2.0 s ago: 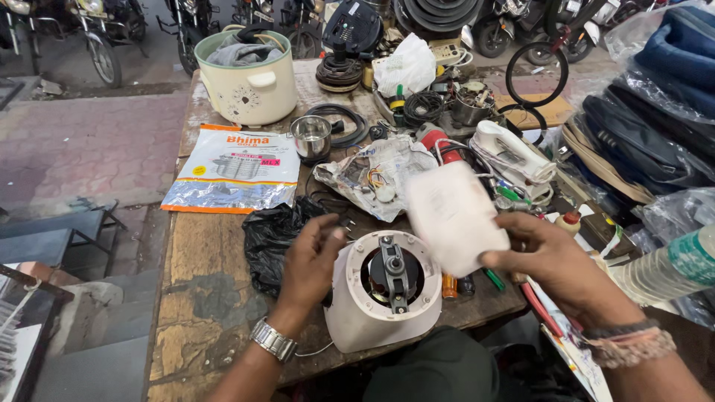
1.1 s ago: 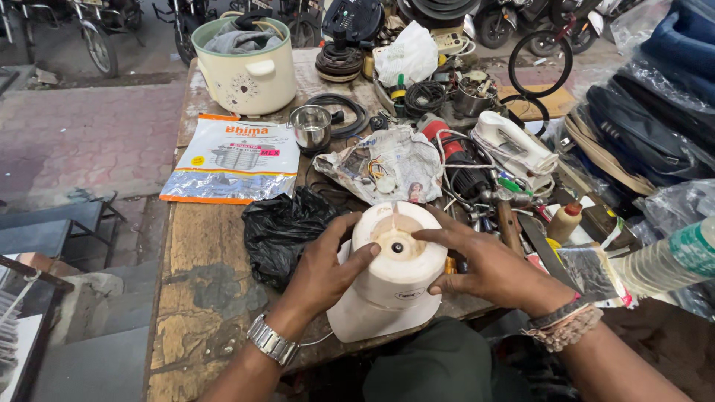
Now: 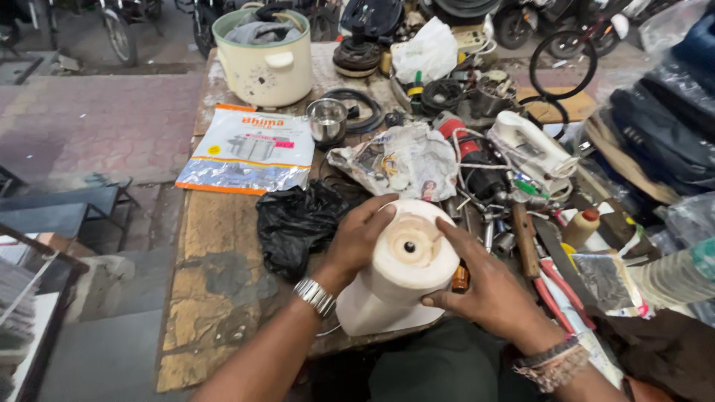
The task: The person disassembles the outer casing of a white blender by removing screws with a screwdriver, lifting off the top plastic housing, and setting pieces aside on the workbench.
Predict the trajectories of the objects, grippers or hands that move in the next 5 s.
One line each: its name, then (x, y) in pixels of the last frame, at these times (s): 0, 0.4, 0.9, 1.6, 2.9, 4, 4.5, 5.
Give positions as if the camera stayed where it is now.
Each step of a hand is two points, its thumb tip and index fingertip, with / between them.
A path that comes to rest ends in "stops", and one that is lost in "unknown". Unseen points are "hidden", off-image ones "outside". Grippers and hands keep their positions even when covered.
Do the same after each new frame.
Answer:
white blender top housing: (410, 255) (408, 257) (407, 256) (405, 260) (408, 257) (426, 250) (424, 257) (419, 255)
left hand: (390, 209)/(393, 199) (401, 213)/(411, 216) (398, 212)/(407, 211) (389, 225)/(396, 210) (401, 219)/(390, 205) (449, 266)/(431, 194) (425, 305)/(444, 215) (428, 281)/(418, 204)
right hand: (425, 304)/(440, 217) (422, 308)/(445, 229) (422, 217)/(428, 194) (410, 229)/(418, 211) (410, 225)/(414, 204) (489, 238)/(479, 217) (413, 312)/(451, 254) (474, 253)/(472, 233)

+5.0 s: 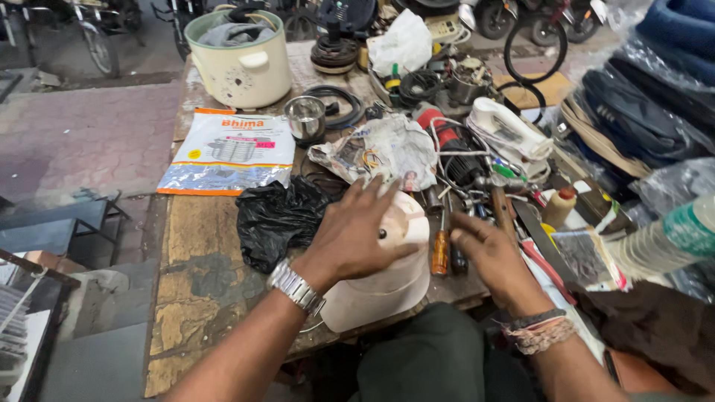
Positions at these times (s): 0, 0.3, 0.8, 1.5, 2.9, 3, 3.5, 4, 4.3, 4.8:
white blender top housing: (397, 240) (382, 238) (374, 241) (355, 241) (372, 245) (373, 244) (376, 245) (376, 239) (380, 239) (387, 231)
white blender motor base: (373, 299) (373, 299) (373, 299) (351, 292) (363, 298) stops
left hand: (407, 265)/(394, 190) (351, 209)/(350, 200) (335, 221)/(348, 208) (309, 262)/(308, 247) (341, 196)/(344, 190) (367, 189)/(364, 198) (372, 188)/(361, 206) (370, 184)/(362, 197) (376, 186)/(363, 193) (406, 269)/(381, 188)
right hand: (452, 235)/(451, 216) (412, 192)/(404, 201) (401, 198)/(400, 200) (326, 257)/(355, 180) (361, 223)/(359, 187) (384, 204)/(378, 188) (393, 196)/(383, 195) (390, 145)/(398, 135) (412, 175)/(407, 170) (418, 283)/(407, 284)

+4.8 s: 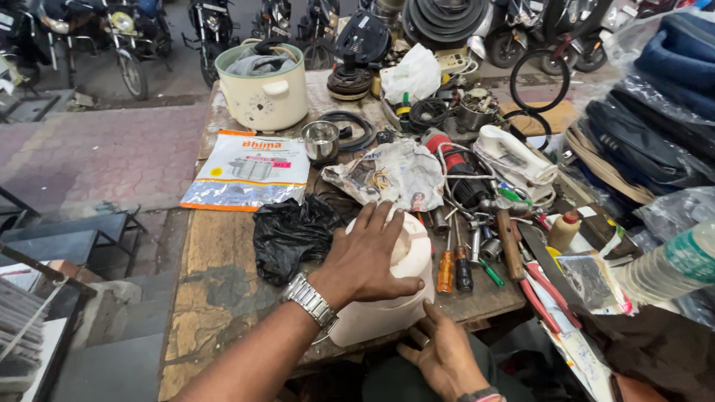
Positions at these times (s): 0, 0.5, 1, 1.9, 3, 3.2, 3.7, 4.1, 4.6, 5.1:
white blender top housing: (399, 251) (390, 245) (380, 204) (376, 227) stops
white blender motor base: (379, 313) (373, 302) (370, 263) (369, 285) stops
left hand: (417, 288)/(394, 211) (406, 265)/(392, 198) (405, 196)/(402, 177) (403, 232)/(398, 178) stops
right hand: (428, 304)/(417, 306) (432, 305)/(420, 301) (401, 291)/(394, 287) (406, 293)/(395, 283) (405, 296)/(396, 285) (405, 295)/(396, 287) (405, 294)/(393, 287) (407, 292)/(393, 287) (409, 293)/(395, 292) (415, 283)/(458, 268)

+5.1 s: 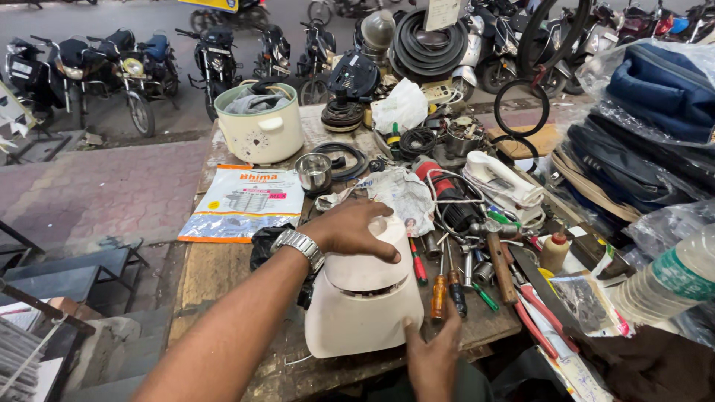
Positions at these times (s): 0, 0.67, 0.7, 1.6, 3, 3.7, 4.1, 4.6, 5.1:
screwdriver with black and amber handle: (452, 276) (452, 276) (452, 276) (452, 276) (453, 285) (491, 314) (480, 347) (458, 340) (450, 336)
right hand: (410, 316)/(452, 299) (400, 294)/(399, 288) (400, 294)/(399, 289) (404, 294)/(403, 286) (455, 315)/(450, 288) (487, 319)/(505, 311) (510, 382)/(516, 343) (484, 364)/(488, 324) (477, 366)/(472, 328)

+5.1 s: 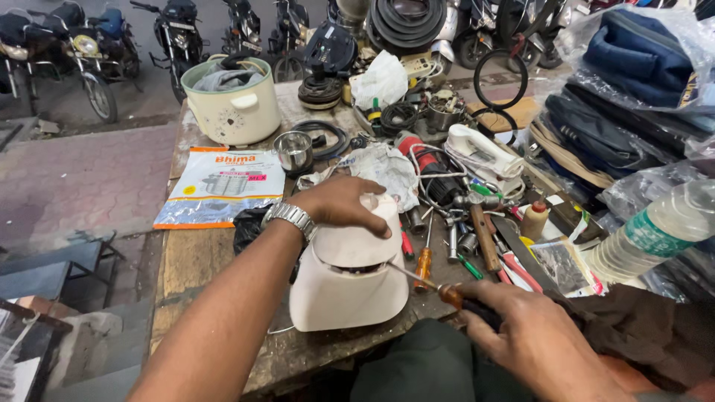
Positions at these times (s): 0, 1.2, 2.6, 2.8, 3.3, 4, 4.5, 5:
screwdriver with black and amber handle: (447, 293) (468, 305) (465, 297) (465, 296) (434, 256) (469, 291) (461, 287) (464, 294)
right hand: (468, 325)/(462, 291) (477, 317)/(484, 287) (476, 316)/(478, 288) (473, 315)/(478, 292) (438, 271)/(430, 254) (480, 312)/(482, 286) (472, 307)/(472, 283) (477, 314)/(477, 285)

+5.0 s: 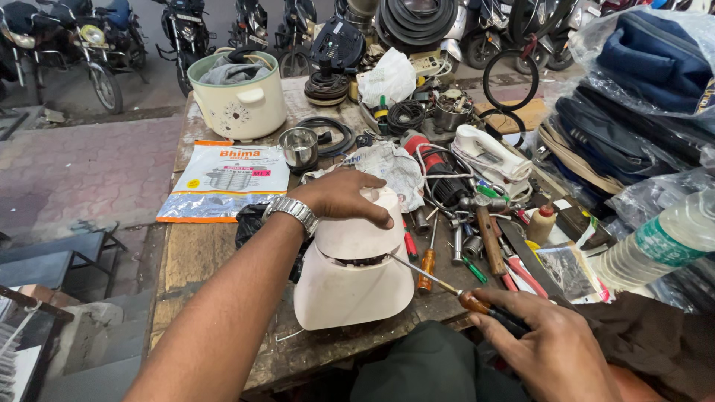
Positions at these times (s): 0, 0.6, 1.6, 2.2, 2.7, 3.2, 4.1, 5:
white blender top housing: (359, 229) (357, 231) (359, 229) (360, 236) (359, 238) (358, 239) (357, 249) (355, 264)
white blender motor base: (353, 293) (350, 295) (353, 294) (354, 298) (352, 300) (351, 302) (348, 311) (343, 319)
screwdriver with black and amber handle: (466, 298) (460, 298) (463, 298) (470, 318) (451, 274) (434, 258) stops
left hand: (383, 227)/(377, 185) (384, 230)/(380, 186) (385, 228)/(379, 185) (385, 236)/(381, 190) (383, 241)/(379, 189) (381, 240)/(376, 190) (379, 255)/(375, 199) (376, 293)/(383, 215)
right hand: (479, 319)/(480, 289) (473, 320)/(470, 290) (475, 322)/(475, 293) (481, 348)/(478, 314) (455, 299)/(459, 277) (400, 270)/(403, 260) (392, 289)/(391, 277) (391, 306)/(390, 293)

